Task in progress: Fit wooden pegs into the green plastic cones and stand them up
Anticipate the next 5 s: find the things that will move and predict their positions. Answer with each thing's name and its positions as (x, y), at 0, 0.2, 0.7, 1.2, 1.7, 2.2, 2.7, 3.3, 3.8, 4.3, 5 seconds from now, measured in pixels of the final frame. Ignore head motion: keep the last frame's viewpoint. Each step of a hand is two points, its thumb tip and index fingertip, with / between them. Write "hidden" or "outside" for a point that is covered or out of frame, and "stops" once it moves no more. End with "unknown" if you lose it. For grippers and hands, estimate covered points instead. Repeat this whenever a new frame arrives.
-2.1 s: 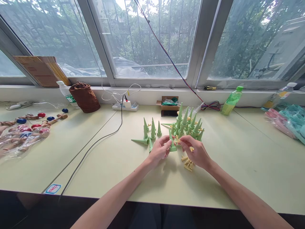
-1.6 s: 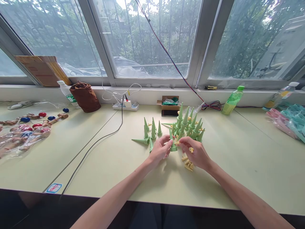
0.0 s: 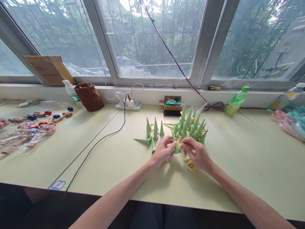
right hand: (184, 145)/(183, 146) (184, 144)/(183, 146) (184, 143)/(184, 145) (184, 143)/(184, 145) (184, 143)/(184, 145) (182, 144)/(183, 147) (181, 145)/(176, 141) (180, 147)/(180, 151) (181, 146)/(183, 153) (181, 145)/(183, 151) (184, 142)/(185, 148)

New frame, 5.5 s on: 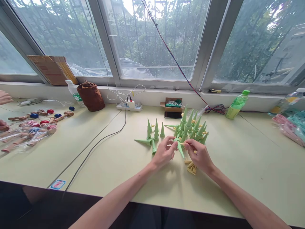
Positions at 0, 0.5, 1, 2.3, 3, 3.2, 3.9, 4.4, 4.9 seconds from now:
left hand: (178, 142)/(178, 141) (179, 146)/(178, 140) (180, 146)/(178, 139) (179, 143)/(177, 152) (182, 149)/(181, 146) (182, 147)/(180, 143) (177, 141)/(181, 159) (178, 142)/(181, 157) (183, 150)/(180, 152)

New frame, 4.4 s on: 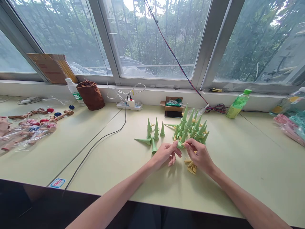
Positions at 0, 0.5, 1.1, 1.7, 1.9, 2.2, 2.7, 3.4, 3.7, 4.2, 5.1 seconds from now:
left hand: (178, 141)/(181, 157) (183, 149)/(180, 151) (181, 145)/(179, 146) (178, 141)/(181, 156) (178, 142)/(181, 156) (178, 142)/(181, 156) (182, 148)/(182, 152) (182, 148)/(182, 143) (178, 140)/(178, 154) (180, 143)/(180, 158) (183, 152)/(180, 151)
right hand: (185, 145)/(186, 149) (186, 144)/(189, 151) (188, 143)/(187, 147) (185, 145)/(185, 148) (185, 145)/(185, 149) (186, 145)/(187, 151) (186, 144)/(190, 152) (186, 143)/(188, 150) (187, 143)/(187, 147) (185, 144)/(186, 149) (186, 144)/(191, 153)

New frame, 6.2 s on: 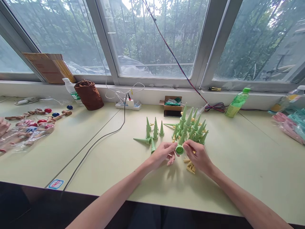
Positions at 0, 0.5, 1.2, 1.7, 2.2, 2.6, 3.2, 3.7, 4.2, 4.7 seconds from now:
left hand: (178, 143)/(177, 155) (182, 151)/(182, 148) (177, 140)/(178, 157) (183, 150)/(179, 153) (183, 151)/(181, 145) (182, 147)/(178, 147) (178, 142)/(178, 153) (182, 150)/(182, 145) (181, 150)/(185, 143) (179, 142)/(177, 153)

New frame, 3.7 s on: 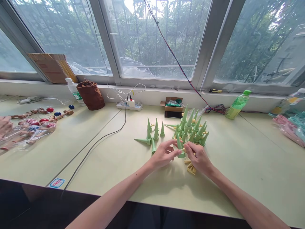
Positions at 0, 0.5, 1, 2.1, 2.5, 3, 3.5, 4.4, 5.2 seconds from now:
left hand: (183, 151)/(183, 146) (181, 151)/(186, 144) (180, 143)/(177, 154) (183, 152)/(182, 145) (181, 152)/(183, 146) (180, 147)/(179, 138) (179, 152)/(180, 136) (180, 154)/(182, 143) (180, 150)/(181, 139)
right hand: (185, 145)/(192, 154) (185, 144)/(191, 154) (187, 143)/(188, 150) (185, 145)/(190, 154) (186, 144)/(189, 154) (183, 146)/(186, 154) (182, 147)/(186, 155) (181, 149)/(189, 157) (181, 148)/(184, 155)

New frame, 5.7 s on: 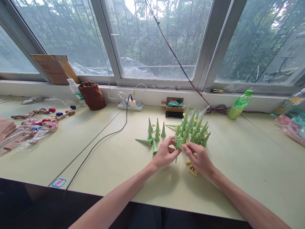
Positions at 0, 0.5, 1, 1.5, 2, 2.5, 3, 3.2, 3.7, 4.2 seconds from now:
left hand: (183, 149)/(180, 139) (184, 150)/(181, 140) (182, 149)/(183, 136) (180, 145)/(181, 135) (182, 146)/(183, 140) (182, 146)/(185, 147) (183, 145)/(182, 141) stops

